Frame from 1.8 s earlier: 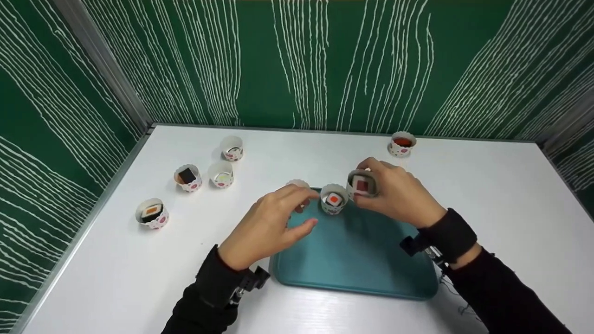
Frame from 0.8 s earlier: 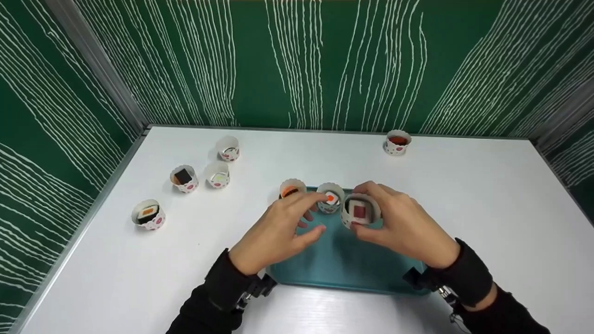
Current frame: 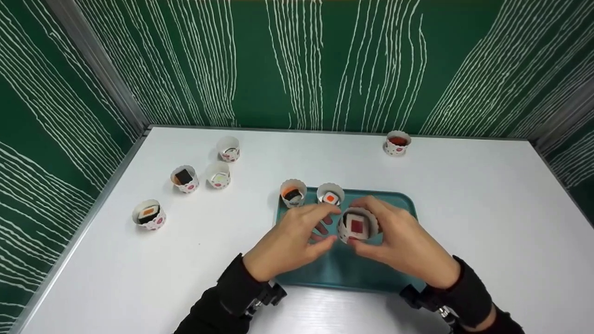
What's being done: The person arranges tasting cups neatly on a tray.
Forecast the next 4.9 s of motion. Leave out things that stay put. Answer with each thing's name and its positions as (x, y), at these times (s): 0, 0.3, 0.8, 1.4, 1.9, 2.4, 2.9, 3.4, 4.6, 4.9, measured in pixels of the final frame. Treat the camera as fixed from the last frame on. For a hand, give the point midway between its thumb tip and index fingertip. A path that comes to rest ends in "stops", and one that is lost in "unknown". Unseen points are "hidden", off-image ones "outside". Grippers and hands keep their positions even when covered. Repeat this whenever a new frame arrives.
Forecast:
paper cup with square sushi with dark red center: (357, 225) (357, 227) (355, 227) (350, 224) (342, 224) (336, 228) (337, 234) (346, 235) (362, 208) (365, 202)
left hand: (351, 225) (353, 226) (353, 224) (352, 223) (355, 225) (356, 225) (357, 231) (362, 232) (379, 208) (381, 203)
right hand: (361, 223) (360, 225) (358, 225) (362, 224) (365, 227) (362, 230) (364, 236) (398, 215) (444, 198) (447, 196)

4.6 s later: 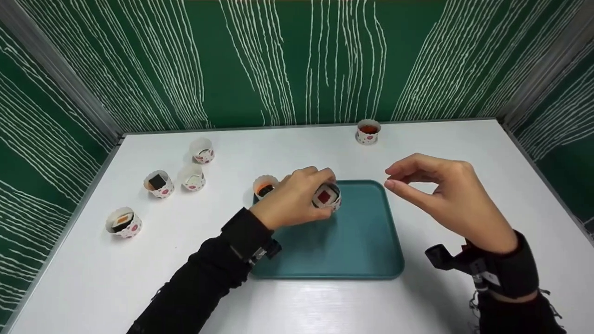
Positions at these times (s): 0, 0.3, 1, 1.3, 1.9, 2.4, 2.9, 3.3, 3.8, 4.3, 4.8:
paper cup with square sushi with dark red center: (327, 197) (330, 191) (341, 187) stops
left hand: (345, 196) (348, 191) (357, 188) (357, 186) (357, 190) (357, 193) (357, 192) (361, 186) (358, 177) (334, 178) (302, 184)

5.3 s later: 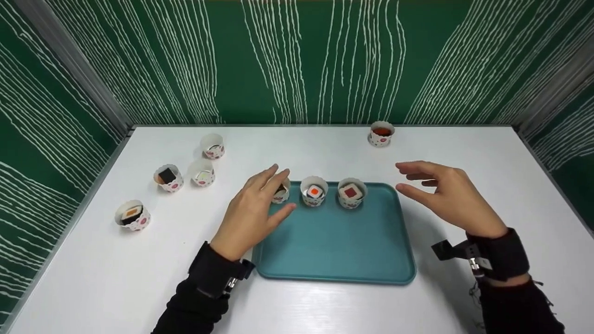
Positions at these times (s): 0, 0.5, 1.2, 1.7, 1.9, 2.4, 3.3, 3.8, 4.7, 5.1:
paper cup with red roe sushi: (381, 134) (381, 134) (381, 134) (381, 134) (381, 132) (381, 131) (386, 134) (392, 134) (397, 143) (403, 146)
left hand: (303, 187) (298, 185) (292, 182) (289, 178) (286, 177) (285, 176) (284, 177) (285, 177) (288, 180) (290, 181)
right hand: (407, 175) (410, 168) (403, 131) (399, 126) (394, 129) (391, 130) (396, 132) (401, 133) (407, 139) (413, 143)

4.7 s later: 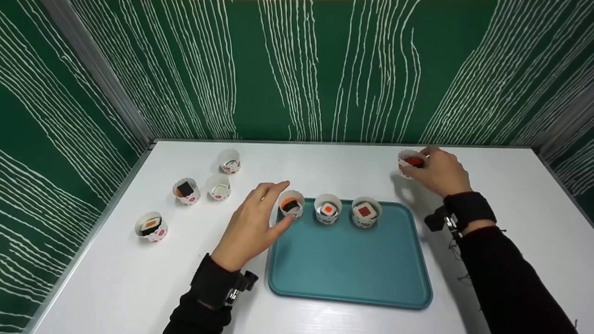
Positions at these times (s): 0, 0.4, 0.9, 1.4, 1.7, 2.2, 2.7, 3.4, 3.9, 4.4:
paper cup with red roe sushi: (412, 163) (419, 167) (424, 176) (423, 187) (424, 191) (422, 193) (418, 195) (408, 198) (403, 201) (394, 203)
left hand: (303, 198) (305, 199) (307, 200) (308, 201) (310, 203) (315, 207) (330, 205) (375, 194) (399, 191) (409, 193)
right hand: (422, 160) (429, 164) (433, 174) (433, 187) (434, 192) (431, 193) (427, 195) (416, 198) (409, 201) (404, 204)

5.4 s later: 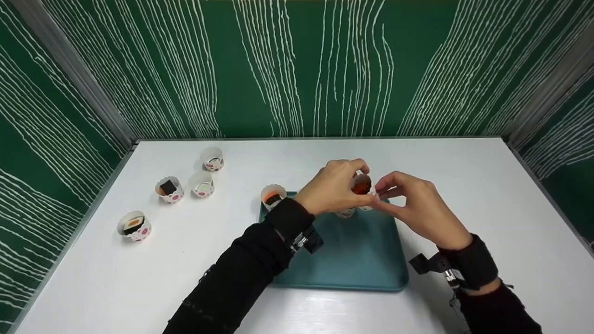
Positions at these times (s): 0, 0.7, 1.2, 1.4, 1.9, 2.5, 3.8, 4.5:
paper cup with red roe sushi: (363, 191) (377, 195) (384, 197) (384, 200) (384, 204) (384, 204) (378, 202) (378, 202)
left hand: (384, 186) (395, 192) (405, 195) (403, 198) (403, 201) (401, 203) (402, 184) (346, 191)
right hand: (385, 196) (433, 180) (445, 177) (445, 177) (442, 178) (435, 180) (427, 183) (419, 186)

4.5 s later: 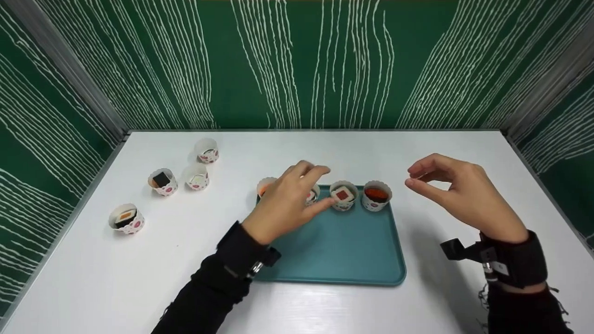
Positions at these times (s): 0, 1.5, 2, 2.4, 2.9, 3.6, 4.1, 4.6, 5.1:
paper cup with black-wrapped sushi with yellow-orange center: (126, 219) (126, 219) (126, 219) (126, 219) (128, 215) (136, 207) (157, 204) (186, 208) (207, 210)
left hand: (344, 184) (158, 196) (142, 211) (143, 211) (149, 211) (161, 203) (181, 199) (208, 203) (230, 207)
right hand: (419, 179) (395, 187) (396, 187) (396, 188) (397, 189) (398, 188) (391, 191) (380, 195) (373, 199)

